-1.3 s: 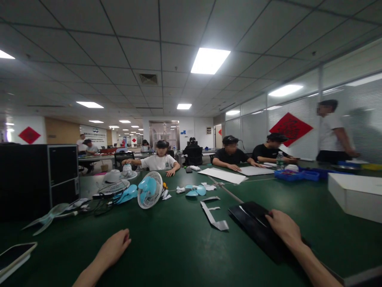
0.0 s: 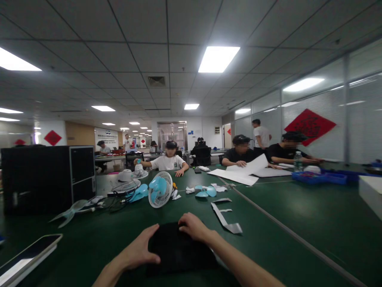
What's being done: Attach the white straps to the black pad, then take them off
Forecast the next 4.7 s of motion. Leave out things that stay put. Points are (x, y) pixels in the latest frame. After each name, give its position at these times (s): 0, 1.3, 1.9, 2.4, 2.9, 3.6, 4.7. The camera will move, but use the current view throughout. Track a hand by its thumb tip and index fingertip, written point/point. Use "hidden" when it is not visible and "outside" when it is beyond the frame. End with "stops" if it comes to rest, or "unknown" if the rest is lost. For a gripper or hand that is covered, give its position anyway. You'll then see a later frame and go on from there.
white straps: (219, 214) (220, 215) (234, 208) (210, 186) (178, 215) (178, 246) (177, 251)
left hand: (160, 262)/(158, 225) (158, 269)/(159, 230) (157, 269)/(159, 231) (157, 235)/(158, 225) (153, 217)/(160, 224) (160, 248)/(154, 255) (159, 253)/(149, 261)
right hand: (180, 229)/(179, 227) (230, 228)/(229, 228) (246, 214)/(244, 219) (230, 197)/(228, 200) (204, 215)/(204, 220) (207, 238)/(210, 242) (205, 246)/(206, 247)

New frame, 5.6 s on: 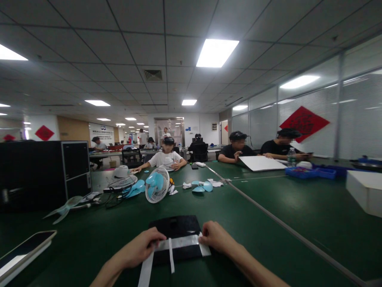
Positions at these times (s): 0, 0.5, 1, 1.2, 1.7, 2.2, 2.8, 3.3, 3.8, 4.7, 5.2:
left hand: (156, 247)/(164, 244) (162, 244)/(169, 249) (161, 244)/(169, 248) (162, 243)/(168, 248) (162, 244)/(169, 249) (167, 243)/(169, 248) (168, 243)/(169, 253) stops
right hand: (201, 240)/(202, 238) (196, 233)/(191, 235) (179, 256)/(168, 257) (178, 264)/(168, 262) (174, 269)/(172, 267) (171, 284)/(172, 269) (170, 271)/(171, 265) (167, 266)/(168, 256) (167, 268)/(169, 262) (193, 240)/(187, 247) (191, 243)/(184, 248)

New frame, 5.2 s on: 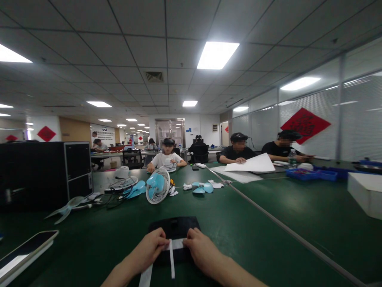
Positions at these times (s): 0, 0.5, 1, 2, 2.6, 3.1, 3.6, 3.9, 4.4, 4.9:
black pad: (175, 238) (175, 238) (175, 238) (177, 238) (252, 216) (262, 224) (266, 224) stops
white straps: (173, 245) (173, 244) (173, 244) (174, 238) (246, 210) (254, 218) (254, 218) (255, 219) (253, 215) (240, 201)
left hand: (167, 245)/(169, 252) (158, 248)/(162, 254) (139, 233)/(139, 236) (135, 233)/(135, 234) stops
right hand: (192, 245)/(184, 250) (202, 245)/(196, 250) (198, 233)/(191, 233) (180, 219)/(178, 215) (260, 205)/(260, 208) (272, 215)/(273, 218) (270, 230)/(277, 235) (270, 233)/(273, 229) (269, 224)/(268, 219) (250, 202)/(247, 196)

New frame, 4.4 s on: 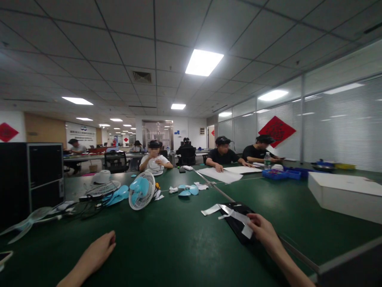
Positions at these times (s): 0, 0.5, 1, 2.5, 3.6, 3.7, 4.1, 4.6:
black pad: (244, 221) (244, 221) (244, 221) (222, 212) (162, 249) (162, 250) (164, 245) (164, 245)
white straps: (233, 214) (222, 201) (208, 190) (204, 213) (204, 213) (204, 213) (205, 213) (208, 211)
left hand: (114, 243)/(114, 245) (114, 244)/(114, 245) (114, 244)/(114, 246) (114, 240)/(114, 243) (148, 246)/(147, 228) (148, 246)/(147, 229) (149, 244)/(148, 227) (148, 243)/(147, 226)
right hand: (247, 221)/(246, 216) (230, 202)/(228, 196) (221, 205)/(213, 200) (228, 199)/(227, 200) (166, 229)/(164, 223) (173, 224)/(171, 218) (210, 225)/(211, 218) (220, 215)/(218, 217)

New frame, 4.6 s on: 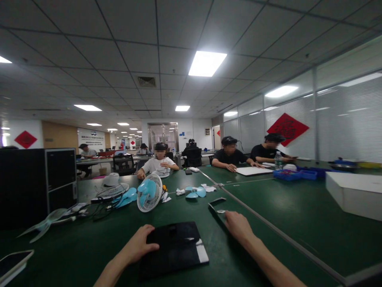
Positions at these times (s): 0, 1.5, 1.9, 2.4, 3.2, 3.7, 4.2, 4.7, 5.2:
white straps: (217, 214) (171, 245) (173, 248) stops
left hand: (158, 245)/(156, 228) (155, 244)/(149, 250) (159, 249)/(151, 256) (157, 252)/(149, 258) (152, 256)/(156, 252) (158, 253)/(174, 254) (158, 253)/(171, 256) stops
right hand: (230, 218)/(227, 220) (197, 239)/(194, 238) (199, 242)/(196, 240) (199, 243)/(195, 241) (199, 245)/(196, 242) (194, 243)/(189, 243) (175, 280)/(175, 281) (173, 279)/(173, 277) (173, 279)/(169, 273)

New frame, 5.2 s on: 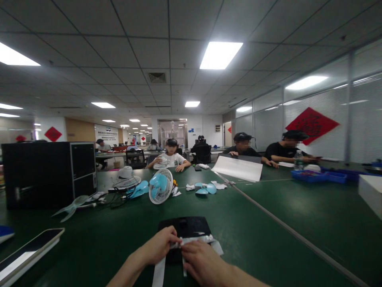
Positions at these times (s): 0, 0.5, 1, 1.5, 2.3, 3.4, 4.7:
black pad: (185, 238) (185, 238) (185, 238) (185, 238) (185, 238) (185, 238) (221, 221)
white straps: (184, 242) (185, 242) (184, 243) (184, 243) (184, 243) (184, 243) (214, 214)
left hand: (173, 243)/(183, 248) (173, 243)/(184, 247) (174, 243)/(182, 250) (173, 245)/(178, 251) (163, 248)/(167, 250) (159, 249)/(164, 244) (137, 227)/(136, 230)
right hand: (185, 269)/(181, 263) (187, 274)/(183, 268) (185, 251)/(183, 256) (199, 240)/(195, 246) (214, 244)/(209, 250) (214, 238)/(213, 241) (221, 204)/(221, 204)

